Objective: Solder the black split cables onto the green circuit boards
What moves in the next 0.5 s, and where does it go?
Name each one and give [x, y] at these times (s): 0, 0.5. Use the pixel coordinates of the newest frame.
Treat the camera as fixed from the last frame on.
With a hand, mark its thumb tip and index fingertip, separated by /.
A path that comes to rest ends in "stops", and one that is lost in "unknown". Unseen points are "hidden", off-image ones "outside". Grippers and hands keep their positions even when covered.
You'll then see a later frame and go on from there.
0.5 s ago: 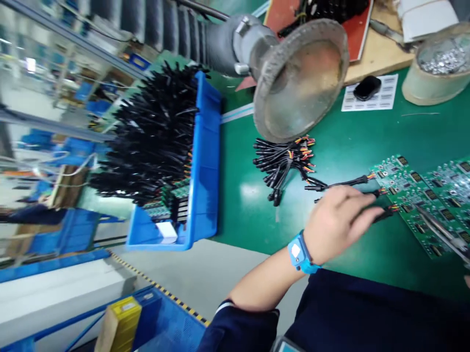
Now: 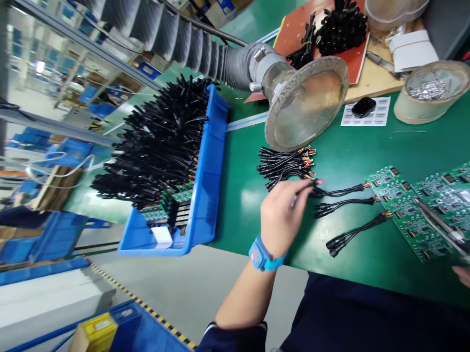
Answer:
black split cable: [301, 192] [398, 245]
left hand: [315, 193]/[314, 186] [423, 257]/[416, 247]

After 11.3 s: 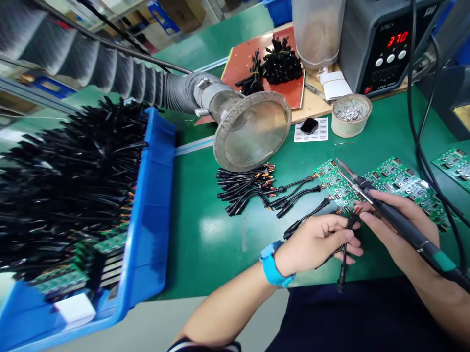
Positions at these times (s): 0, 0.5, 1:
soldering iron with solder feed tube: [400, 223] [394, 222] [389, 217]
black split cable: [346, 246] [336, 238] [335, 239]
left hand: [361, 235]/[358, 237] [360, 227]/[354, 227] [354, 225]/[353, 225]

